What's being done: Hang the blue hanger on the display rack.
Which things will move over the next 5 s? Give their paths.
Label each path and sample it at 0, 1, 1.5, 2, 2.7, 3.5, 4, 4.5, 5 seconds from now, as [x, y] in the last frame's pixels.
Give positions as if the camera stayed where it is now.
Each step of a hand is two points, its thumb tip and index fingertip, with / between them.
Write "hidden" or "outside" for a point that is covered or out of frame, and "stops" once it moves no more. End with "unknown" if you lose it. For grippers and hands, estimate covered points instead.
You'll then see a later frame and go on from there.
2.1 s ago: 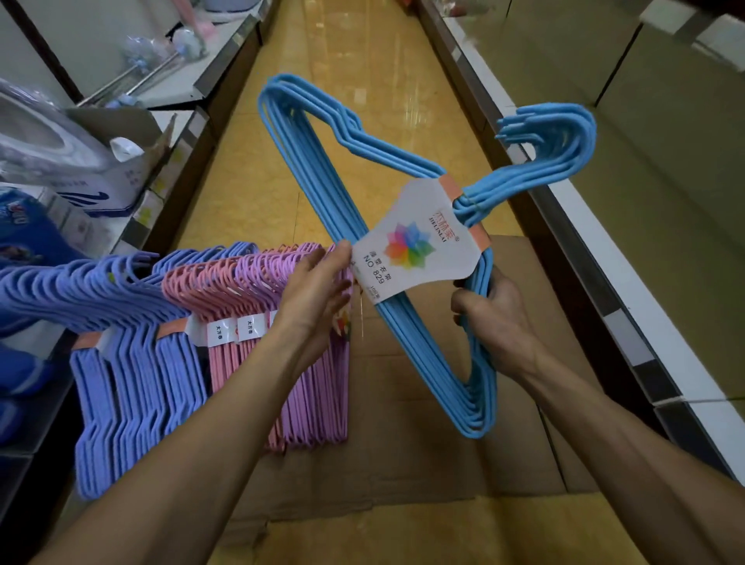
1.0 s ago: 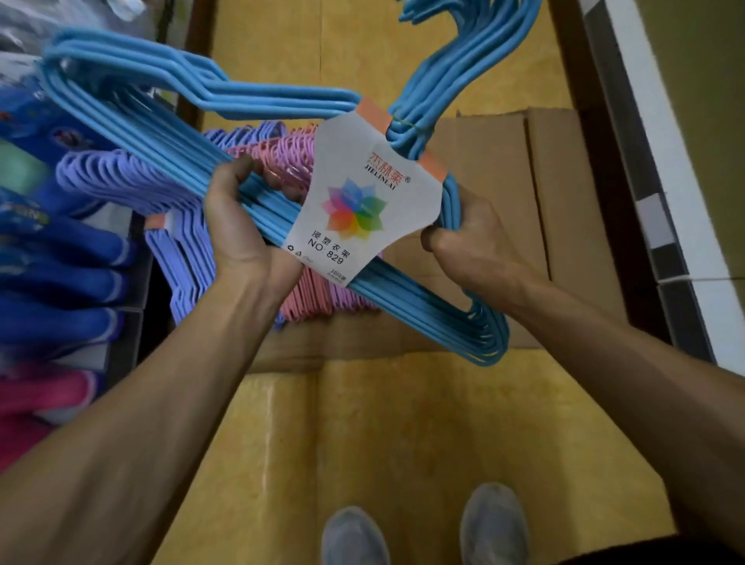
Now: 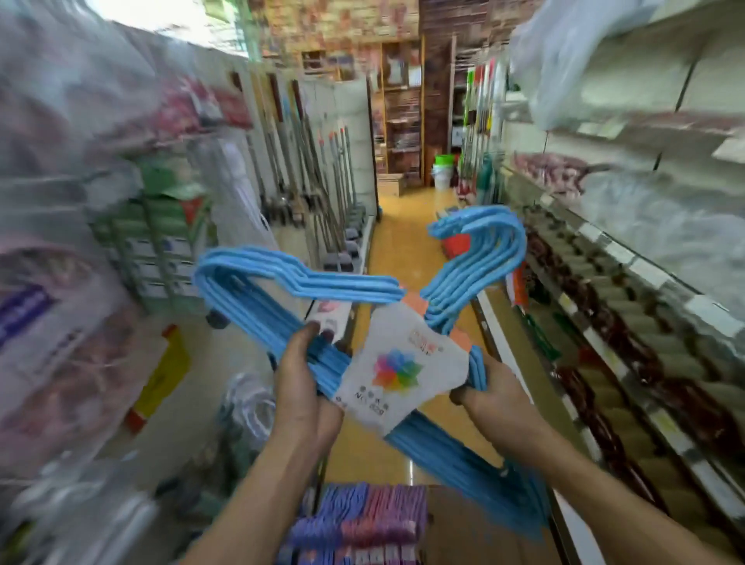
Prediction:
right hand: [451, 391]/[445, 371] outside unknown

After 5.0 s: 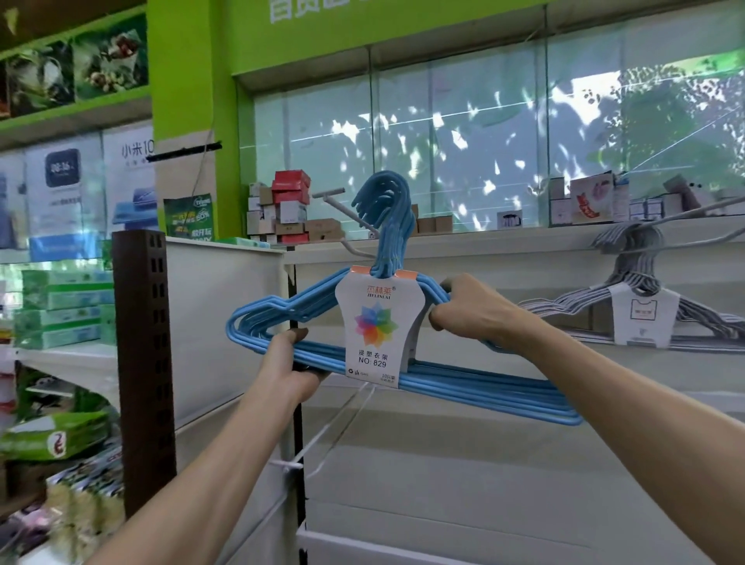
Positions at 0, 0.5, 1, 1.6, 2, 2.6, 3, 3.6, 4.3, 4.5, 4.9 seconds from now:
bundle of light blue hangers: [375, 325] [376, 332] [381, 346] [381, 350] [377, 350] [374, 352] [379, 347] [388, 338] stops
left hand: [314, 331]/[316, 332] [324, 351]/[323, 348] [326, 362]/[326, 360] [311, 366]/[324, 378] [298, 370]/[290, 407] [333, 331]/[358, 281] [337, 322]/[365, 289] [350, 320]/[373, 292] [356, 322]/[372, 293] [357, 320]/[369, 293] [370, 321]/[380, 308]
right hand: [434, 320]/[432, 315] [431, 324]/[430, 318] [432, 335]/[422, 321] [426, 347]/[416, 322] [422, 345]/[412, 319] [421, 331]/[401, 279] [434, 329]/[404, 296] [432, 323]/[409, 295] [435, 330]/[414, 295] [434, 333]/[418, 295] [451, 326]/[454, 304]

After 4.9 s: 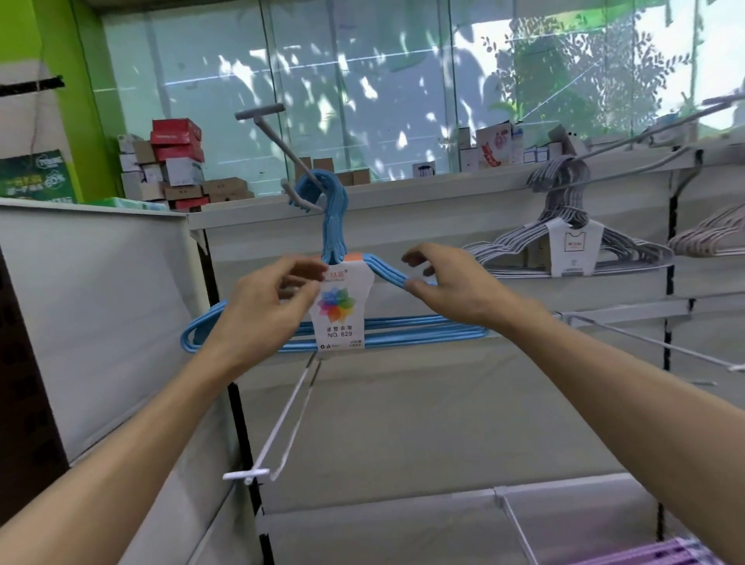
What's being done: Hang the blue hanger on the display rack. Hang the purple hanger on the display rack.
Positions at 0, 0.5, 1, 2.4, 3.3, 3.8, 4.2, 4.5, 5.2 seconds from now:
left hand: [318, 285]/[327, 268] [668, 372]/[662, 362] outside unknown
right hand: [405, 279]/[404, 255] [650, 251]/[630, 246] outside unknown

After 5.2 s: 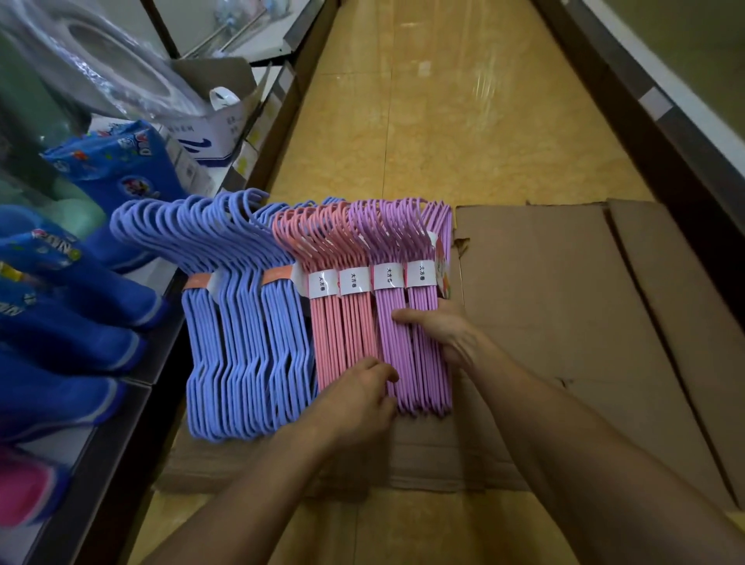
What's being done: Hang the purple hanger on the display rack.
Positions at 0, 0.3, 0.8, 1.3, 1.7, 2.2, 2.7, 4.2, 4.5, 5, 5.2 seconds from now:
bundle of purple hangers: [407, 294] [434, 300] [513, 348] [534, 351] [522, 345] [528, 332] [519, 238] hidden hidden hidden hidden
left hand: [401, 389]/[404, 364] [402, 309]/[397, 291] [506, 237]/[494, 255] [522, 250]/[551, 271] [544, 257]/[537, 266] [499, 238]/[499, 274] [447, 237]/[451, 258] unknown
right hand: [390, 314]/[401, 311] [421, 327]/[427, 316] [513, 386]/[501, 365] [508, 388]/[528, 348] [498, 383]/[560, 344] [528, 364]/[568, 325] [594, 287]/[583, 249] unknown

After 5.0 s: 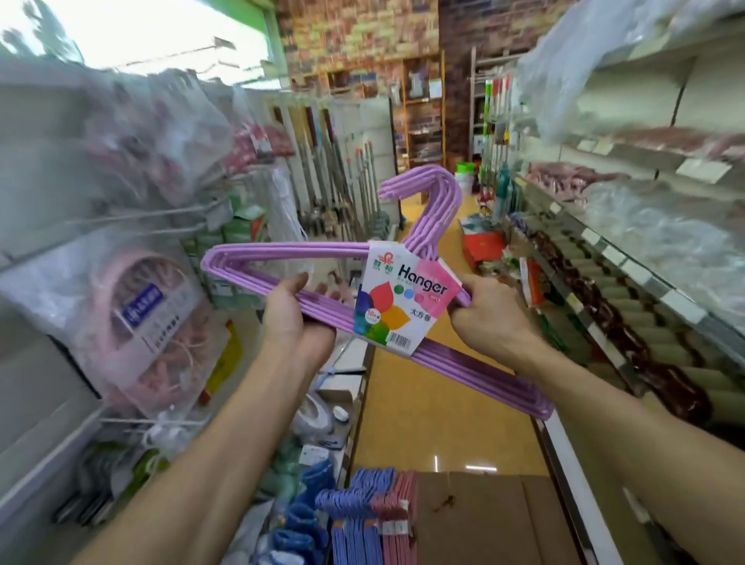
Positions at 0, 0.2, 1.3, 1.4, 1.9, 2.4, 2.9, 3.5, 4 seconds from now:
bundle of purple hangers: [399, 301] [382, 311] hidden hidden hidden hidden hidden hidden hidden
left hand: [314, 276]/[323, 279] [280, 289]/[287, 288] unknown
right hand: [460, 305]/[453, 312] [447, 309]/[436, 311] outside unknown

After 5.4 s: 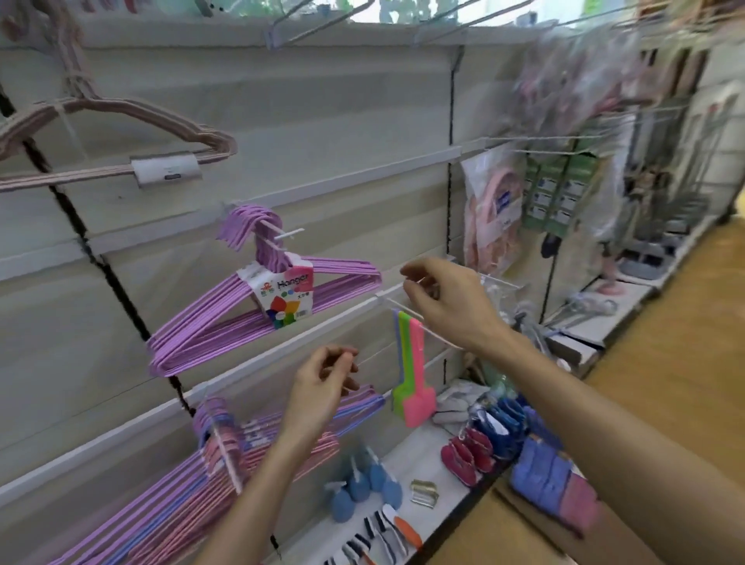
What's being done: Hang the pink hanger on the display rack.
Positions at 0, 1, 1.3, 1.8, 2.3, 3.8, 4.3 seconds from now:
bundle of pink hangers: [580, 499] [580, 499] [580, 499] [580, 499] [580, 499] [585, 486] [621, 521]
left hand: [346, 356]/[356, 354] [664, 363]/[671, 370] [669, 369]/[674, 374] [621, 395]/[627, 399] [587, 449]/[592, 453] [586, 460]/[584, 441] [626, 475]/[625, 465]
right hand: [406, 282]/[402, 272] [744, 278]/[736, 274] outside [728, 368]/[724, 362] [685, 433]/[685, 428] [576, 491]/[582, 492] [616, 525]/[618, 523]

